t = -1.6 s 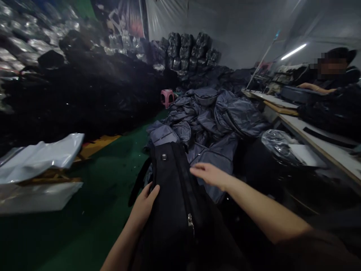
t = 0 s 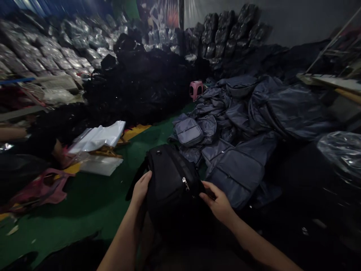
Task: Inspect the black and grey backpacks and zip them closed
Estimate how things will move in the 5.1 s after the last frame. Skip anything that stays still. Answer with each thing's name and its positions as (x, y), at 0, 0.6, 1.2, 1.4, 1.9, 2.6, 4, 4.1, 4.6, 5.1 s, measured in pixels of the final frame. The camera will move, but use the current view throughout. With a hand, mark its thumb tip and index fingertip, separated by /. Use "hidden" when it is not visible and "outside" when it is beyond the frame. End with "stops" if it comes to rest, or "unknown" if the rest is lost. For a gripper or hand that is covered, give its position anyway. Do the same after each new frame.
black backpack: (172, 192) (192, 167) (179, 201) (178, 200) (178, 200) (181, 201) (190, 206) (191, 206) (188, 205) (183, 202)
small thread snips: hidden hidden hidden hidden (264, 192) (266, 200) hidden (218, 213) (208, 189) (201, 173)
left hand: (152, 171)/(154, 171) (175, 175)/(184, 160) (167, 251)/(184, 238) (168, 241)/(174, 222) (133, 216)/(114, 212) (149, 248)/(150, 224) (155, 195)/(146, 184) (164, 202)/(158, 187) (171, 231)/(160, 196) (148, 231)/(151, 202)
right hand: (202, 195)/(200, 183) (188, 232)/(183, 228) (215, 182)/(218, 166) (226, 171)/(230, 165) (251, 187)/(255, 189) (253, 195)/(257, 197) (232, 206)/(226, 194) (222, 213)/(214, 199) (205, 180)/(203, 176) (195, 176)/(200, 174)

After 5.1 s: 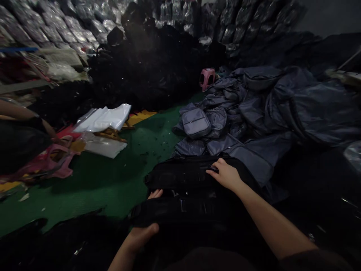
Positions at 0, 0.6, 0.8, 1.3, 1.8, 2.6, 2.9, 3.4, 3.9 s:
small thread snips: (214, 169) (216, 171) (216, 171) (217, 172) (216, 171) (220, 172) (221, 173) (225, 172) (229, 171)
left hand: (159, 225)/(161, 193) (143, 199)/(142, 187) (153, 186)/(157, 179) (121, 173)/(123, 172) (141, 203)/(143, 195) (197, 217)/(199, 217) (183, 194)/(182, 197) unknown
right hand: (208, 171)/(213, 169) (209, 173)/(214, 171) (209, 173)/(214, 172) (211, 174)/(216, 173) (210, 174)/(215, 173) (214, 174)/(220, 174) (215, 174)/(220, 174) (218, 173)/(222, 174) (221, 170)/(223, 172)

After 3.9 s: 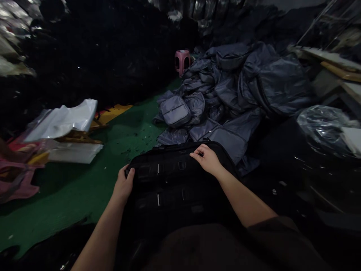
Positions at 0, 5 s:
black backpack: (175, 187) outside
left hand: (133, 168)/(129, 165) outside/(299, 251)
right hand: (191, 154)/(195, 156) outside

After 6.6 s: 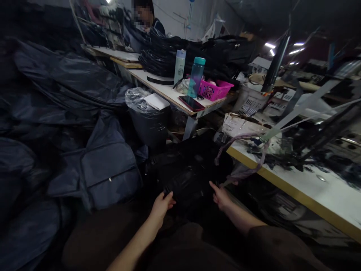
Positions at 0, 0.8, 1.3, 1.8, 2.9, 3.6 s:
black backpack: (185, 179) (180, 189) (182, 190) (181, 189) (176, 170) (178, 172)
left hand: (173, 192)/(172, 192) (155, 184)/(155, 175) unknown
right hand: (211, 182)/(214, 187) (205, 164)/(207, 176) (201, 168)/(206, 178) (201, 159)/(201, 168) (194, 141)/(191, 138) (198, 157)/(193, 153)

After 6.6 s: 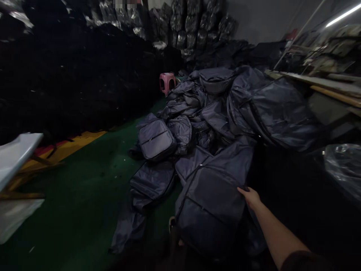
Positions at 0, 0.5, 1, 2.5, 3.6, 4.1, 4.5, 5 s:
grey inside-out backpack: (210, 211) (210, 233) hidden hidden hidden hidden hidden hidden
right hand: (237, 185)/(241, 188) (278, 205)/(285, 195) unknown

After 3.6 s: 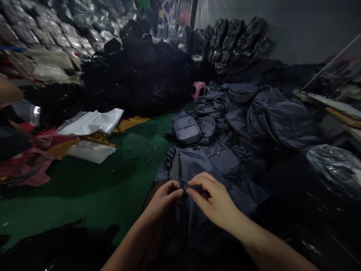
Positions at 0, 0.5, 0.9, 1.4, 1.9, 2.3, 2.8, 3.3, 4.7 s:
small thread snips: (195, 189) (199, 196) (198, 197) (202, 196) (201, 195) (189, 191) hidden hidden (202, 199)
left hand: (184, 192)/(180, 192) (184, 194)/(181, 196) (185, 210)/(180, 199) (181, 198)/(178, 203) (177, 195)/(174, 198) (178, 198)/(177, 203) (177, 197)/(174, 201) (179, 195)/(175, 200) (188, 211)/(186, 209)
right hand: (193, 189)/(190, 184) (194, 197)/(192, 196) (193, 196)/(190, 195) (197, 195)/(194, 193) (199, 199)/(200, 188) (191, 193)/(188, 189) (192, 189)/(190, 187) (189, 195)/(186, 196) (195, 199)/(195, 202)

